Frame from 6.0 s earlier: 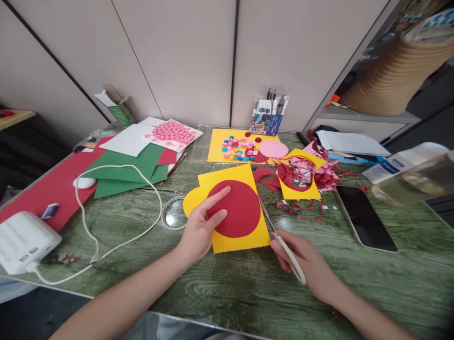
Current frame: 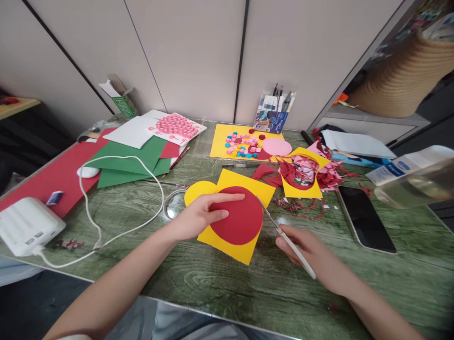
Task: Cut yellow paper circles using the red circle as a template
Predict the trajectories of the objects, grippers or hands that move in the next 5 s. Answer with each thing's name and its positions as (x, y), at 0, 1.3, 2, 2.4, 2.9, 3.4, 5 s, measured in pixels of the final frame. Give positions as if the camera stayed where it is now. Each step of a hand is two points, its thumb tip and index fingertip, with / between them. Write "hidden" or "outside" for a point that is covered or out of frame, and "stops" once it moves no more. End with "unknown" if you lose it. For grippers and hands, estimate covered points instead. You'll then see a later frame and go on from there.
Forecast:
red paper circle: (236, 215) (236, 221) (237, 228) (235, 228) (234, 229) (235, 235) (229, 245)
yellow paper sheet: (236, 215) (236, 221) (236, 228) (235, 228) (233, 229) (233, 235) (228, 244)
white-handled scissors: (284, 236) (285, 239) (285, 242) (284, 241) (283, 240) (284, 244) (282, 250)
left hand: (231, 213)/(244, 197) (230, 217)/(247, 204) (231, 222)/(249, 210) (230, 223)/(249, 210) (229, 225)/(248, 211) (229, 229)/(251, 220) (224, 236)/(249, 231)
right hand: (272, 240)/(289, 252) (272, 242)/(290, 254) (271, 245)/(291, 255) (271, 245)/(290, 256) (271, 246)/(292, 257) (271, 248)/(291, 259) (270, 257)/(291, 267)

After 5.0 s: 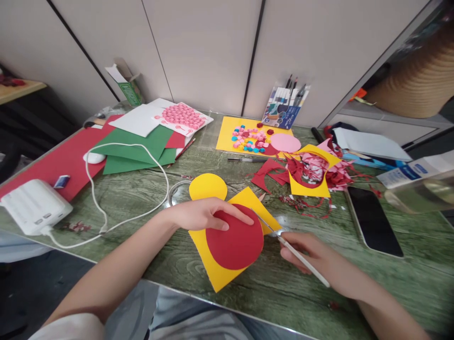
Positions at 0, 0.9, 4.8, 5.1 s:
red paper circle: (235, 237) (233, 246) (225, 274) (230, 260)
yellow paper sheet: (233, 236) (230, 246) (224, 271) (229, 258)
white-handled scissors: (288, 246) hidden (285, 266) (304, 235)
left hand: (230, 229)/(255, 225) (229, 236)/(255, 237) (223, 261)/(255, 274) (226, 249)/(256, 254)

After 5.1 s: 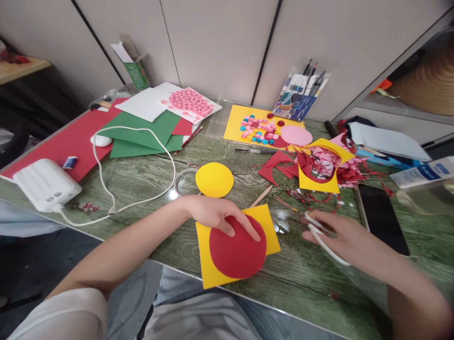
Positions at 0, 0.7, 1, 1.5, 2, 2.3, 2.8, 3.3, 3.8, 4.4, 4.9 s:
red paper circle: (238, 246) (252, 270) (251, 275) (282, 214) (280, 217) (278, 235) (279, 235) (292, 205) (273, 220) (270, 214) (261, 197)
yellow paper sheet: (237, 245) (251, 269) (254, 274) (284, 216) (282, 218) (281, 237) (282, 237) (293, 207) (276, 219) (274, 212) (265, 195)
white-handled scissors: (313, 228) (326, 237) stops
left hand: (234, 236)/(264, 242) (247, 255)/(280, 267) (246, 262)/(275, 281) (252, 188)/(246, 158) (271, 218)/(269, 211) (270, 231)/(267, 226) (264, 207)/(257, 214) (265, 207)/(253, 204) (278, 227)/(279, 217) (273, 222)/(275, 221) (264, 203)/(266, 203)
right hand: (305, 235)/(307, 230) (287, 265)/(278, 250) (274, 270)/(268, 265) (308, 223)/(296, 214) (308, 225)/(292, 213) (308, 228)/(302, 232) (299, 229)/(306, 244) (312, 210)/(306, 215) (296, 221)/(294, 230) (298, 220)/(297, 231) (316, 244)/(319, 238)

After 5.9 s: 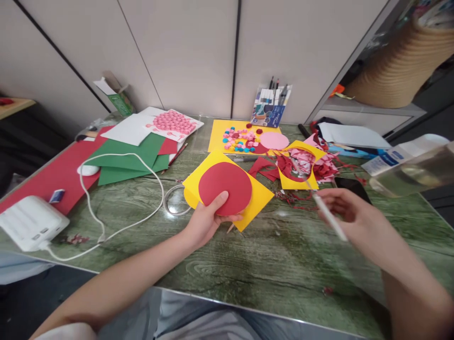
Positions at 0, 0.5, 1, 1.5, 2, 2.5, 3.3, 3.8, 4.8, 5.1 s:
red paper circle: (225, 189) (221, 188) (230, 199) (229, 201) (229, 200) (228, 197) (229, 198) stops
white-handled scissors: (319, 202) (268, 235) stops
left hand: (227, 194)/(232, 197) (222, 189)/(228, 190) (233, 204)/(240, 207) (233, 208)/(240, 214) (232, 206)/(237, 212) (231, 204)/(236, 210) (232, 205)/(236, 207) (234, 207)/(237, 211) (232, 207)/(236, 214) (231, 208)/(235, 214)
right hand: (314, 210)/(317, 199) (275, 245)/(263, 237) (273, 237)/(266, 235) (267, 237)/(266, 236) stops

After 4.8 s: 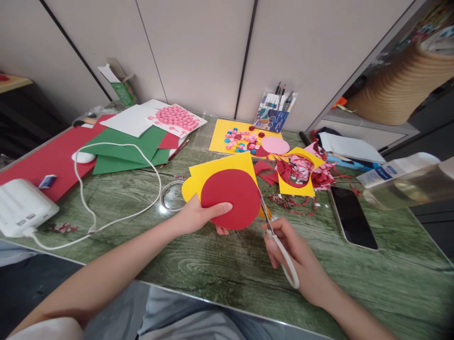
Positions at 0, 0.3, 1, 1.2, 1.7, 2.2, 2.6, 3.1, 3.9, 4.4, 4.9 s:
red paper circle: (231, 199) (231, 199) (232, 202) (231, 201) (231, 200) (231, 200) (233, 206) (233, 206) (232, 210) (231, 211) (228, 211)
yellow paper sheet: (228, 188) (228, 188) (229, 190) (229, 190) (229, 189) (229, 189) (232, 193) (232, 194) (232, 197) stops
left hand: (233, 206)/(235, 214) (231, 208)/(234, 214) (232, 211)/(234, 216) (232, 209)/(233, 217) (232, 210)/(236, 207) (232, 208)/(235, 206) (233, 213)/(234, 217) (233, 215)/(235, 214) (231, 217)/(234, 213) (230, 219)/(234, 215) (226, 218)/(230, 216)

